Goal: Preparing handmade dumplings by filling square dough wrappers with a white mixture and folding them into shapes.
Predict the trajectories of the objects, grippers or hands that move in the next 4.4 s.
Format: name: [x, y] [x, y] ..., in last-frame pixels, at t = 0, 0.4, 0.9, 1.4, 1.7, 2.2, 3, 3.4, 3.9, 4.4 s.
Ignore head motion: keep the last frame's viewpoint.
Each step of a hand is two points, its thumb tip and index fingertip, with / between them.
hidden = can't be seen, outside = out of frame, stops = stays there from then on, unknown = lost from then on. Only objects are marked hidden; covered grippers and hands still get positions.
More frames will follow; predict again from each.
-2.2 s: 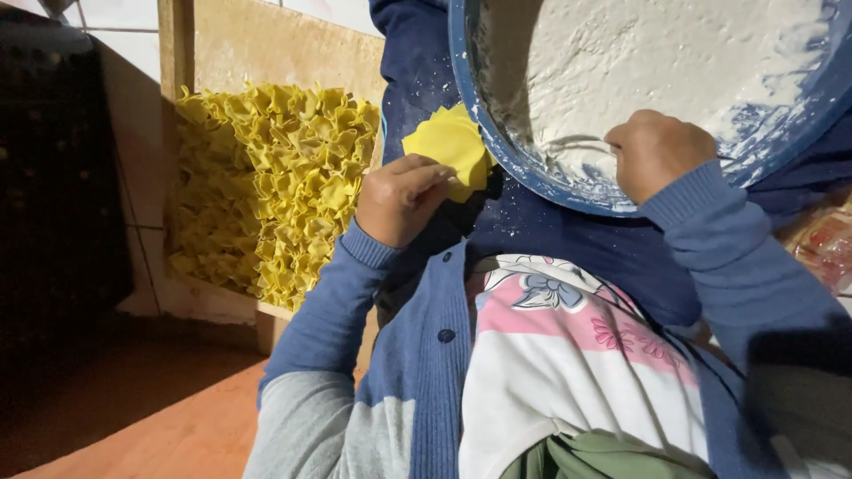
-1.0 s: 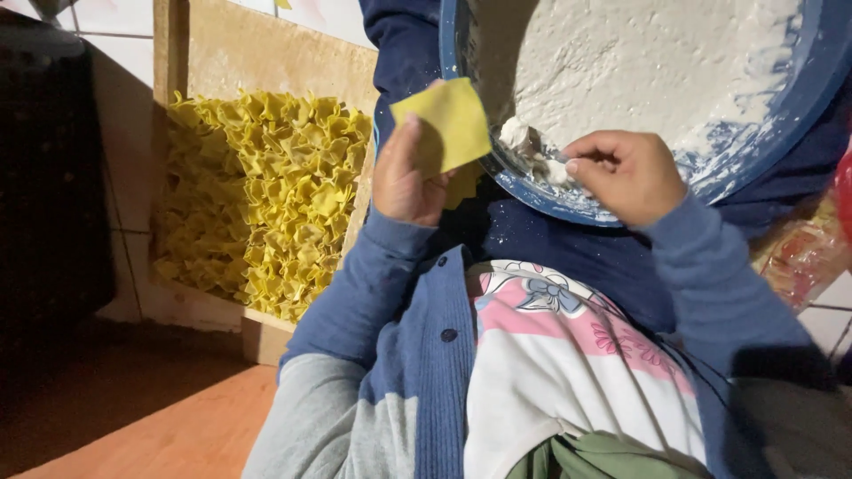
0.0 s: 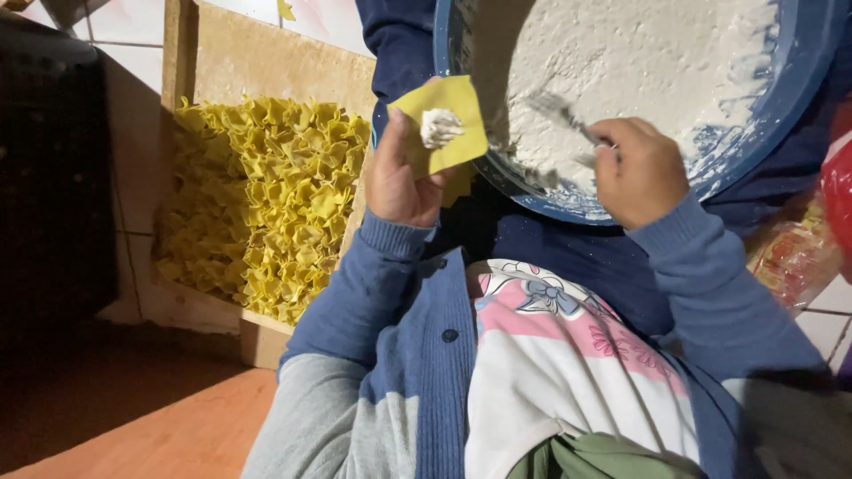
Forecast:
metal fork: [572, 122] [548, 161] [543, 163] [534, 154] [508, 140] [524, 144] [542, 158] [530, 153] [553, 164] [537, 190]
yellow dough wrapper: [438, 125] [417, 127] [413, 128] [438, 128] [475, 131] [447, 125] [488, 153] [483, 189] [501, 171] [503, 177]
left hand: [396, 113]/[424, 95] [374, 121]/[392, 107] [369, 122]/[402, 107] [396, 116]/[421, 103] [432, 115]/[468, 104] [411, 112]/[451, 93] [462, 111]/[514, 109] [481, 119]/[526, 119] [507, 157]/[524, 135] [519, 170]/[526, 147]
right hand: [605, 143]/[594, 133] [565, 163]/[559, 165] [564, 174]/[558, 170] [568, 177]/[558, 161] [544, 163]/[529, 149] [544, 171]/[543, 160] [532, 152]/[541, 149] [520, 161]/[521, 152] [529, 157]/[532, 153] [519, 169]/[516, 171]

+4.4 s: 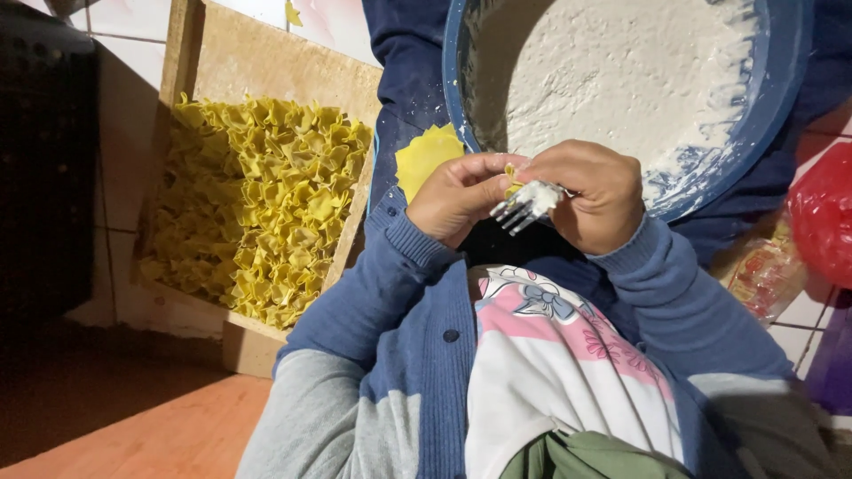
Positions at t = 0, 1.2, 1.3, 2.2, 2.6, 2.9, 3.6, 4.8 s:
metal fork: [538, 198] [542, 141] [540, 152] [531, 130] [547, 128] [549, 127] [548, 145] [531, 170]
yellow dough wrapper: [513, 181] [533, 166] [530, 172] [215, 92] [198, 71] [202, 75] [187, 92] [187, 92]
yellow dough wrapper: [426, 160] [426, 160] [426, 160] [426, 160] [426, 160] [426, 160] [426, 162] [408, 154]
left hand: [517, 180]/[523, 159] [519, 182]/[525, 150] [518, 185]/[523, 158] [222, 96]/[218, 94] [195, 68]/[189, 69] [199, 75]/[206, 75] [448, 203]/[446, 197] [344, 144]/[390, 121]
right hand: [521, 177]/[518, 179] [544, 168]/[536, 151] [547, 161]/[535, 157] [541, 149]/[531, 141] [549, 145]/[546, 139] [548, 140]/[546, 138] [581, 163]/[572, 154] [559, 183]/[550, 175]

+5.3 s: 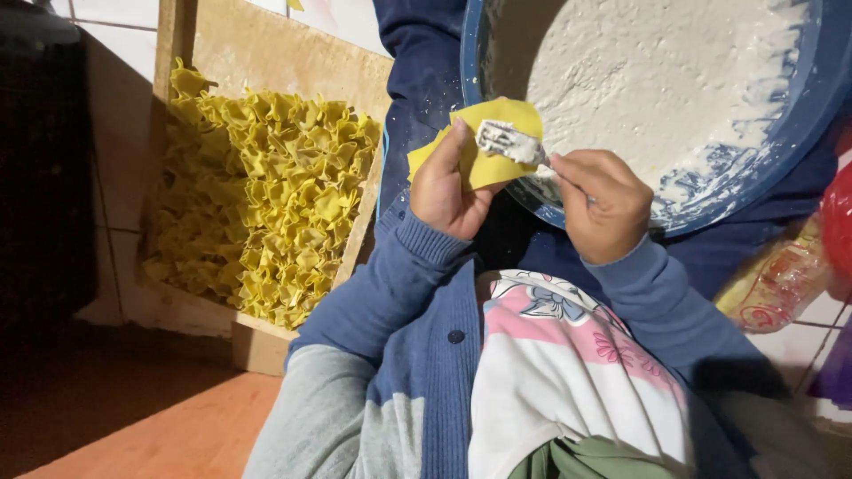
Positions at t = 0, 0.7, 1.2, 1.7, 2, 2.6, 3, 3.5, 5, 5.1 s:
metal fork: [524, 149] [552, 177] [567, 160] [548, 191] [539, 192] [597, 142] [550, 155] [529, 138] [564, 130] [573, 140]
yellow dough wrapper: [498, 141] [515, 155] [510, 169] [519, 171] [512, 174] [539, 177] [542, 174] [473, 154] [217, 80] [217, 80]
left hand: [457, 126]/[484, 113] [481, 116]/[537, 122] [496, 146]/[528, 131] [526, 179]/[523, 153] [514, 178]/[517, 157] [528, 183]/[523, 159] [528, 179]/[528, 156] [482, 172]/[472, 139] [456, 197]/[456, 184] [455, 198]/[456, 195]
right hand: [562, 167]/[552, 155] [557, 175]/[541, 156] [563, 164]/[551, 146] [529, 170]/[527, 169] [527, 170]/[520, 166] [556, 177]/[563, 162] [540, 160]/[549, 155] [554, 170]/[543, 142] [600, 154]/[587, 138] [611, 159]/[596, 149]

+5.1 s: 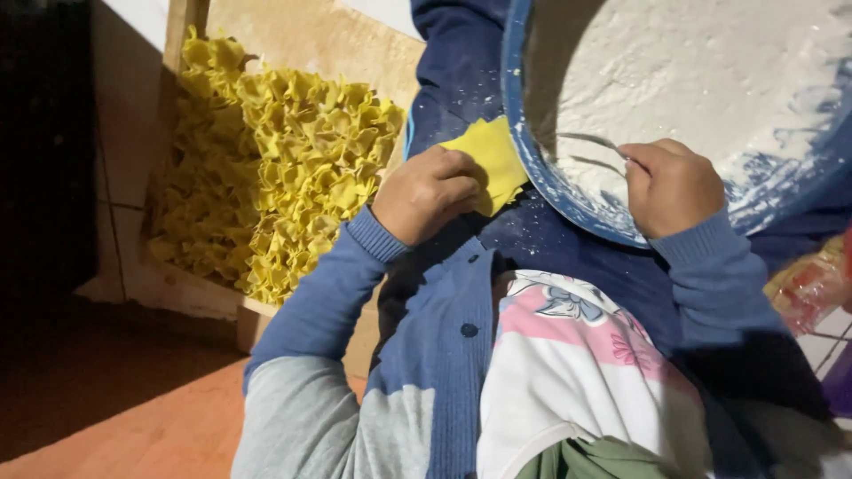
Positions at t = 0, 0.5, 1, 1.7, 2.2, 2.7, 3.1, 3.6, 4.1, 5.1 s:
metal fork: [602, 142] [617, 169] [612, 191] [588, 193] [583, 178] [563, 150] [594, 147] [575, 172] [581, 182] [575, 196]
yellow dough wrapper: [489, 161] [476, 147] [472, 155] [480, 149] [484, 142] [544, 152] [501, 130] [531, 174] [524, 203] [549, 177]
left hand: [479, 199]/[480, 196] [428, 162]/[430, 163] [433, 153]/[452, 123] [424, 136]/[456, 118] [427, 126]/[458, 93] [492, 123]/[530, 101] [447, 107]/[484, 94] [507, 113]/[557, 127] [529, 115]/[579, 126] [547, 177]/[551, 153]
right hand: [641, 166]/[625, 154] [652, 180]/[643, 176] [654, 202]/[638, 192] [618, 201]/[609, 197] [602, 181]/[598, 175] [591, 177]/[587, 164] [626, 170]/[616, 159] [582, 148]/[563, 148] [561, 172]/[567, 172] [553, 177]/[554, 174]

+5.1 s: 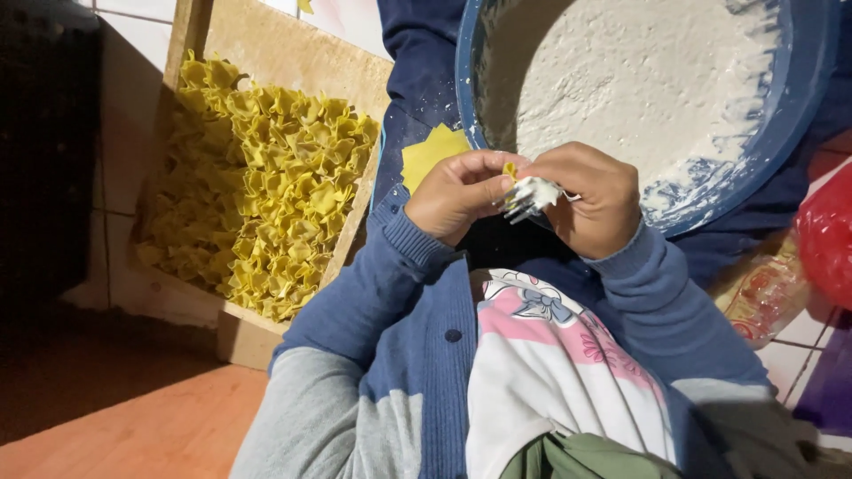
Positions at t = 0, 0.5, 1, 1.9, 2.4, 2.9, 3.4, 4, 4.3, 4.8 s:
metal fork: [538, 194] [594, 146] [540, 149] [559, 125] [567, 123] [571, 149] [586, 188] [591, 196] [597, 190] [542, 167]
yellow dough wrapper: [511, 174] [535, 182] [532, 165] [241, 60] [234, 66] [248, 71] [248, 71] [248, 71] [248, 71] hidden
yellow dough wrapper: [433, 154] [433, 154] [433, 154] [433, 154] [433, 154] [433, 154] [468, 158] [431, 155] [473, 142] [511, 144]
left hand: [515, 181]/[518, 161] [519, 182]/[523, 161] [522, 180]/[524, 153] [244, 68]/[232, 68] [234, 68]/[222, 75] [457, 213]/[460, 188] [462, 205]/[467, 196] [392, 141]/[407, 133] [440, 128]/[462, 103] [467, 123]/[496, 115]
right hand: [517, 177]/[518, 175] [559, 167]/[556, 165] [542, 160]/[541, 157] [557, 149]/[556, 136] [563, 146]/[561, 132] [604, 167]/[596, 157] [621, 193]/[607, 195] [620, 199]/[610, 192] [627, 206]/[611, 189] [564, 184]/[563, 174]

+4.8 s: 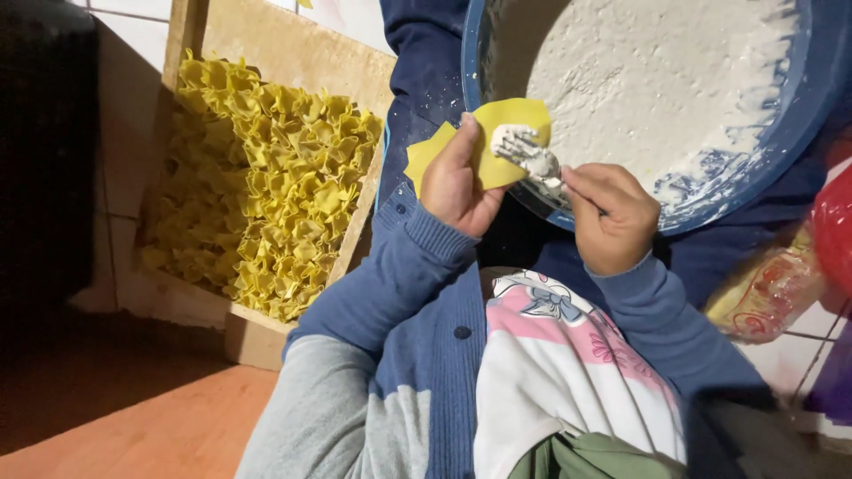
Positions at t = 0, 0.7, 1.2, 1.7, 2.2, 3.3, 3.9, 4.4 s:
metal fork: [539, 162] [559, 176] [595, 159] [554, 188] [581, 130] [549, 141] [585, 124] [588, 125]
yellow dough wrapper: [509, 140] [512, 191] [535, 175] [532, 162] [519, 169] [533, 165] [313, 74] [256, 46]
left hand: [464, 119]/[494, 110] [508, 127]/[546, 141] [514, 163]/[537, 139] [529, 166]/[525, 149] [495, 162]/[506, 146] [528, 179]/[529, 148] [318, 79]/[303, 70] [252, 50]/[241, 46]
right hand: [562, 180]/[560, 170] [547, 172]/[553, 164] [555, 165]/[567, 165] [549, 176]/[546, 170] [556, 159]/[560, 149] [540, 164]/[532, 163] [564, 149]/[563, 134] [569, 145]/[568, 131]

